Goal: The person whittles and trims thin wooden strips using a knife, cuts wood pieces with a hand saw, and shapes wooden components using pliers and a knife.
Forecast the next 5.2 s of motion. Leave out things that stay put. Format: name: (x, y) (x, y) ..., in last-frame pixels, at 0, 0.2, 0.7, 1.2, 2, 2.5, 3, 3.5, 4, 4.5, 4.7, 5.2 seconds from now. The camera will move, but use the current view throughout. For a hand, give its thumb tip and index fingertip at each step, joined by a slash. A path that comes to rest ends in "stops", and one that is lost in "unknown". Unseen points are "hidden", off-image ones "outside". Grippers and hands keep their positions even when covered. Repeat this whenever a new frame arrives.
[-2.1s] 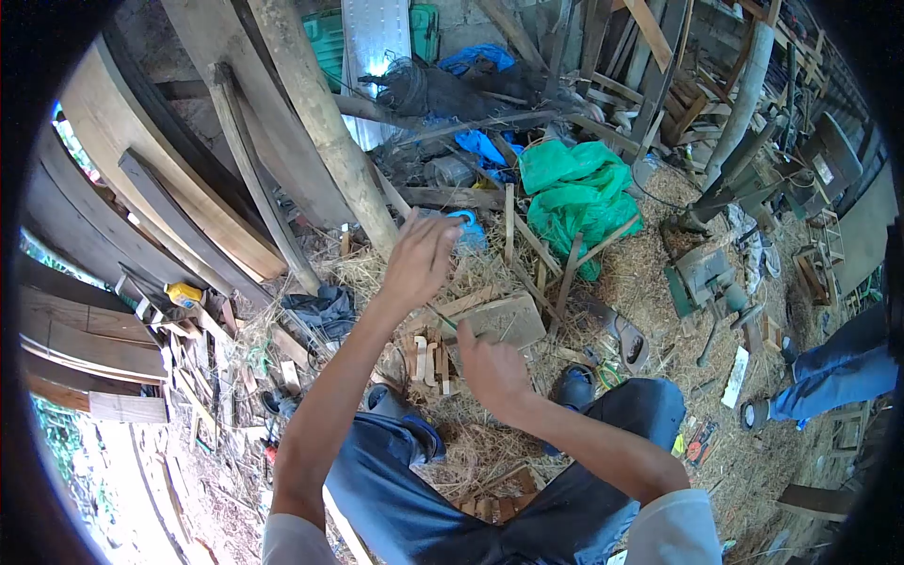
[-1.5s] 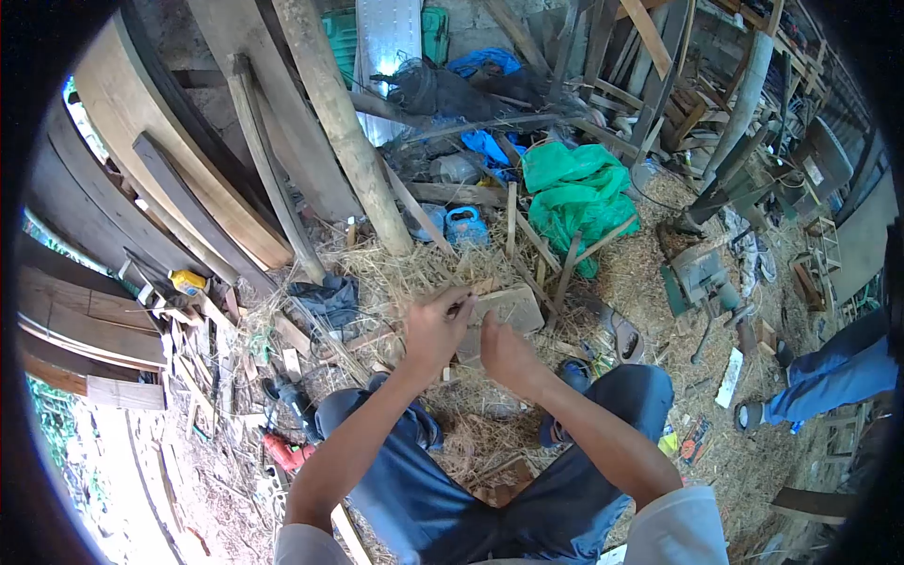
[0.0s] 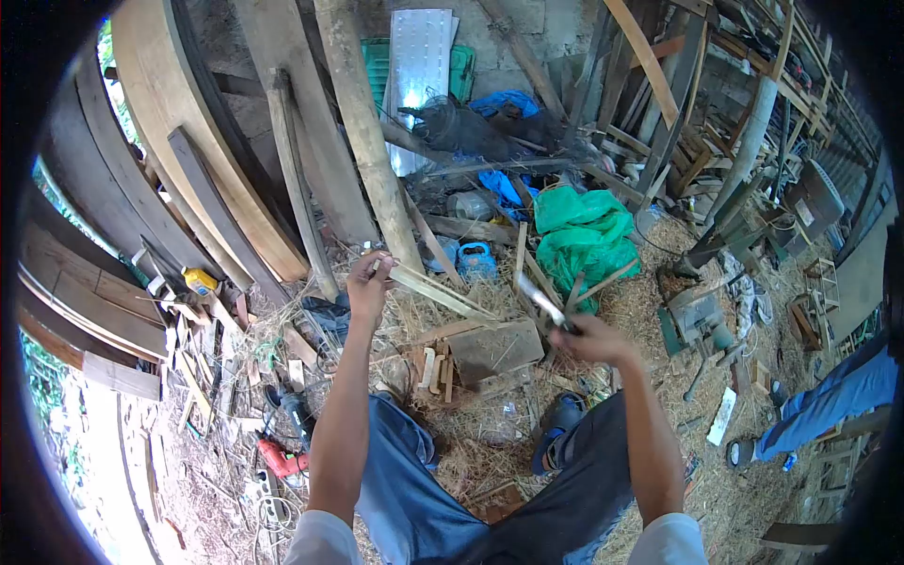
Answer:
knife with black handle: (544, 304) (510, 286) (549, 273) (550, 256) (548, 264) (456, 343) (451, 345) (464, 356) (454, 372) (522, 312) (547, 289) (542, 286)
thin bamboo strip: (438, 298) (451, 298) (533, 271) (493, 238) (485, 343) (472, 309) (460, 326) (472, 315) (481, 334) (470, 385) (447, 369) (472, 365)
wide bamboo strip: (435, 287) (452, 288) (443, 274) (486, 328) (476, 361) stops
left hand: (388, 257)/(388, 254) (406, 257)/(406, 252) (464, 295)/(461, 284) (477, 355)/(470, 345) (450, 370)/(448, 363) (451, 354)/(460, 352) (444, 371)/(453, 366) (450, 376)/(457, 350) (460, 396)/(465, 379) (440, 437)/(448, 412) (423, 435)/(431, 409) (454, 393)/(457, 379)
right hand: (549, 339)/(554, 338) (510, 322)/(514, 314) (517, 300)/(522, 304) (532, 298)/(529, 298) (539, 305)/(543, 319) (489, 349)/(491, 344) (493, 326)/(501, 330) (489, 354)/(495, 345) (489, 356)/(497, 353) (570, 289)/(574, 295) (550, 295)/(556, 309) (498, 333)/(492, 328)

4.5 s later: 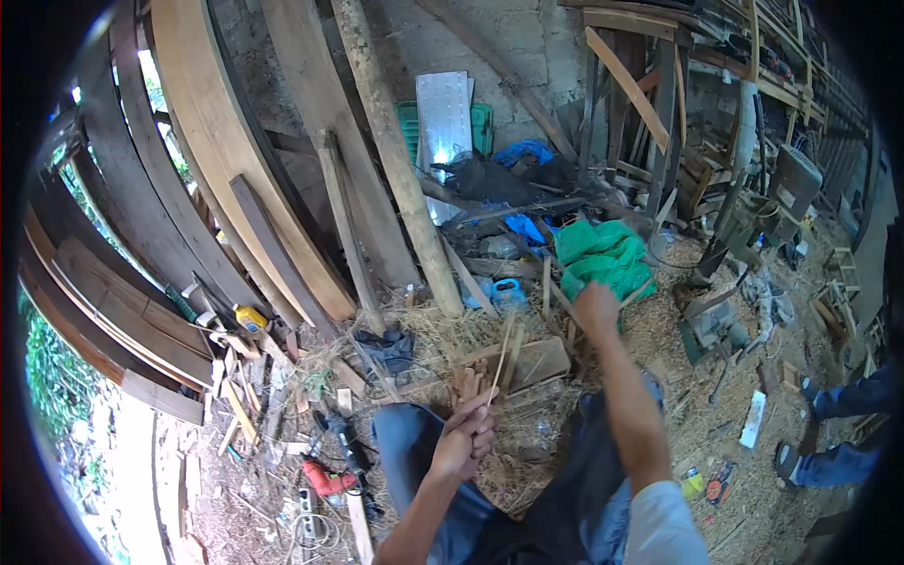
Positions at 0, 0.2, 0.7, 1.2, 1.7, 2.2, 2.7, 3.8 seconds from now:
knife with black handle: (541, 313) (560, 295) (549, 282) (571, 264) (555, 275) (534, 305) (495, 333) hidden
thin bamboo strip: (500, 362) (481, 349) (501, 347) (503, 339) (486, 316) (487, 288) (508, 295) (488, 320)
left hand: (477, 404)/(484, 386) (464, 402)/(469, 384) (488, 370)/(490, 361) (456, 319)/(459, 317) (493, 336)/(498, 346) (486, 328)/(493, 334) (503, 345)/(511, 353) (478, 364)/(482, 371)
right hand: (580, 295)/(584, 299) (562, 298)/(569, 311) (519, 319)/(515, 318) (543, 294)/(541, 295) (535, 304)/(531, 301) (530, 318)/(523, 312) (529, 316)/(534, 317) (543, 317)/(548, 318)

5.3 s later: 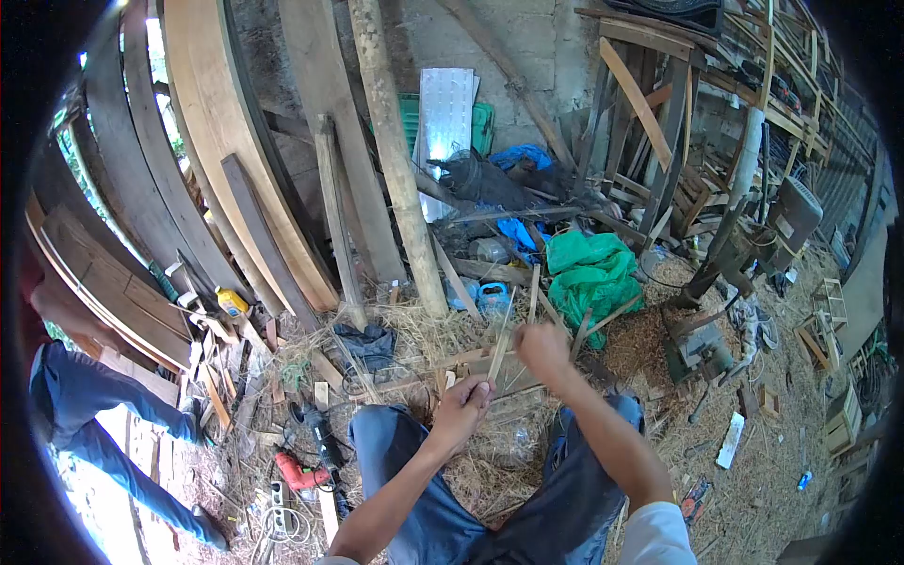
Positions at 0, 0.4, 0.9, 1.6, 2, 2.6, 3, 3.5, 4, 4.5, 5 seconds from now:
knife with black handle: hidden hidden (558, 290) (474, 334) (467, 331) (467, 327) (502, 292) (526, 279) (468, 333) (482, 319) (496, 298)
thin bamboo strip: (499, 342) (496, 341) (480, 337) (485, 303) (487, 305) (486, 304) (487, 314) (478, 306) (492, 302) (487, 305) (490, 314)
left hand: (489, 387)/(496, 392) (484, 386)/(492, 391) (462, 383)/(472, 387) (471, 343)/(480, 345) (470, 340)/(476, 337) (468, 343)/(477, 343) (470, 346)/(477, 347) (464, 342)/(475, 346) (472, 344)/(479, 349) stops
right hand: (521, 337)/(526, 339) (533, 331)/(537, 336) (561, 308)/(573, 317) (493, 341)/(495, 336) (485, 331)/(488, 329) (488, 322)/(493, 321) (509, 305)/(516, 308) (533, 295)/(539, 297) (490, 332)/(496, 327) (499, 324)/(504, 320) (506, 312)/(510, 312)

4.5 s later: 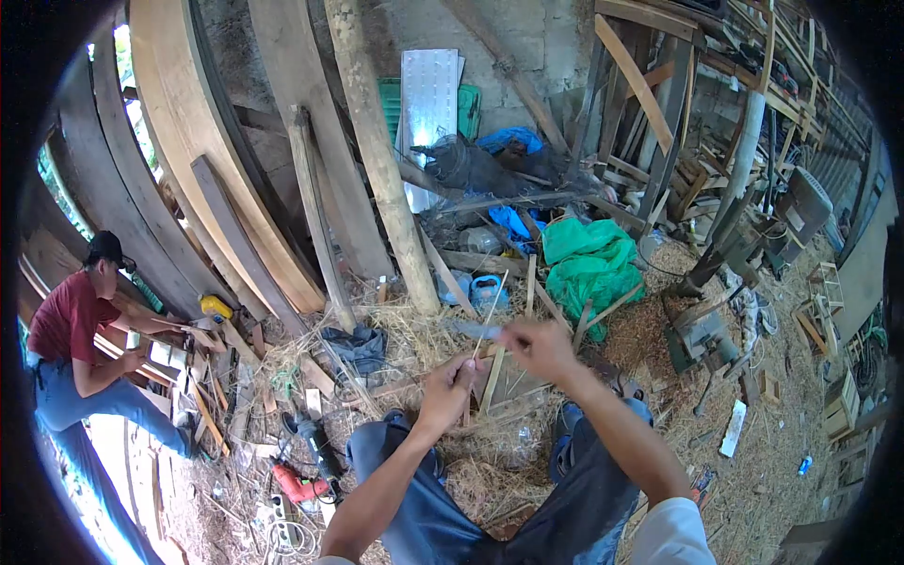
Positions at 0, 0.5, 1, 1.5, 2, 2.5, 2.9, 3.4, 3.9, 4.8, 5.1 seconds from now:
knife with black handle: (483, 332) (499, 308) (521, 291) (530, 284) (537, 278) (503, 307) (510, 319) (489, 346) (493, 343) (521, 332) (547, 330)
thin bamboo strip: (489, 316) (492, 326) (496, 322) (492, 328) (482, 309) (492, 309) (453, 308) (437, 327) (437, 340) (434, 345) (498, 367)
left hand: (471, 361)/(479, 369) (474, 368)/(476, 364) (475, 365)/(477, 365) (471, 369)/(474, 364) (464, 360)/(473, 362) (478, 359)/(486, 363) (475, 360)/(474, 354) (451, 343)/(454, 343) (424, 335)/(422, 334) (389, 338)/(371, 332) (479, 374)/(479, 356)
right hand: (503, 338)/(508, 331) (510, 325)/(515, 323) (524, 308)/(531, 310) (529, 306)/(535, 307) (544, 300)/(543, 298) (517, 323)/(510, 317) (512, 339)/(512, 334) (491, 372)/(494, 358) (492, 372)/(497, 355) (520, 360)/(521, 357) (547, 360)/(547, 356)

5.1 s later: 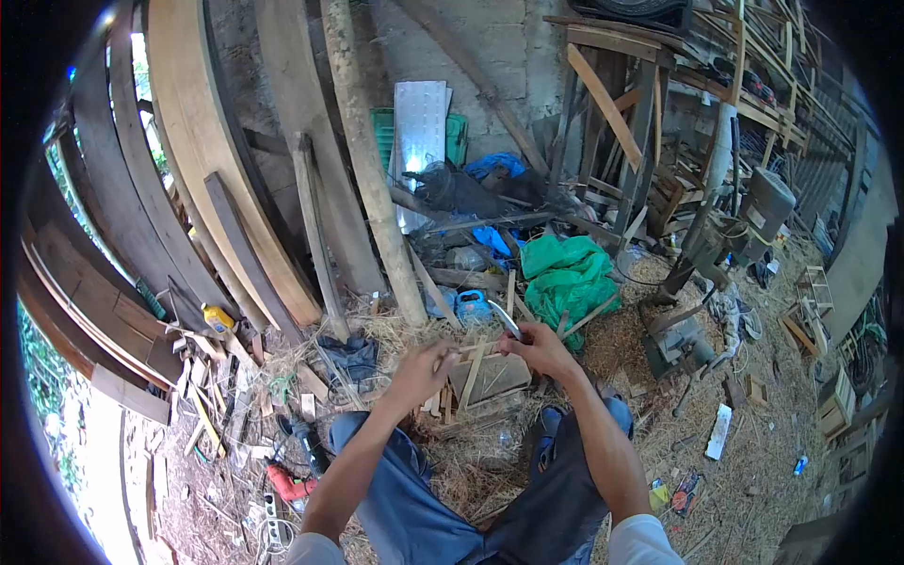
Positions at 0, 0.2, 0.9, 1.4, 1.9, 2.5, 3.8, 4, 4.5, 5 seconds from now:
knife with black handle: (506, 321) (532, 309) (507, 307) (486, 303) (478, 307) (497, 305) (473, 314) (470, 322) (493, 309) (516, 296)
thin bamboo strip: (463, 350) (498, 346) (499, 292) (482, 285) (475, 292) (478, 304) (480, 313) (486, 309) (481, 307) (477, 300)
left hand: (447, 355)/(446, 340) (471, 367)/(474, 360) (485, 318)/(493, 311) (471, 311)/(480, 307) (464, 315)/(473, 309) (464, 328)/(473, 317) (471, 333)/(477, 327) (473, 331)/(480, 327) (470, 328)/(481, 328) (464, 328)/(476, 329)
right hand: (505, 345)/(507, 343) (526, 328)/(525, 326) (522, 326)/(521, 300) (510, 303)/(514, 303) (507, 298)/(509, 298) (504, 308)/(510, 307) (500, 316)/(504, 318) (501, 319)/(504, 323) (522, 304)/(526, 308) (518, 312)/(525, 313)

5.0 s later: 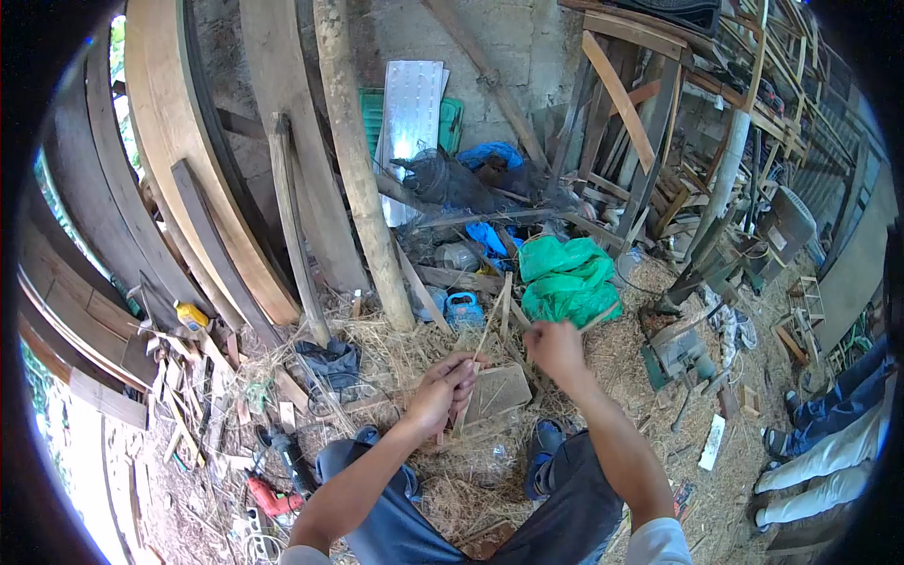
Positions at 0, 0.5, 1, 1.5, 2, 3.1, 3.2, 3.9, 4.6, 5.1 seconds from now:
knife with black handle: (527, 316) (551, 302) (497, 336) (569, 298) (475, 349) (556, 294) (543, 292) (517, 305) (465, 411) (487, 380)
thin bamboo strip: (487, 329) (487, 341) (492, 344) (477, 342) (499, 332) (484, 336) (483, 334) (486, 376) (475, 436) (466, 407)
left hand: (471, 364)/(484, 364) (472, 380)/(483, 385) (479, 370)/(486, 377) (460, 376)/(469, 382) (473, 375)/(479, 373) (469, 375)/(477, 383) (465, 369)/(473, 378) (478, 381)/(491, 379) (466, 435)/(475, 425) (459, 419)/(472, 407)
right hand: (530, 337)/(537, 338) (565, 318)/(568, 324) (528, 334)/(529, 337) (576, 319)/(584, 325) (505, 348)/(508, 349) (551, 309)/(558, 320) (543, 307)/(549, 315) (503, 343)/(498, 353) (494, 408)/(495, 406) (521, 375)/(525, 377)

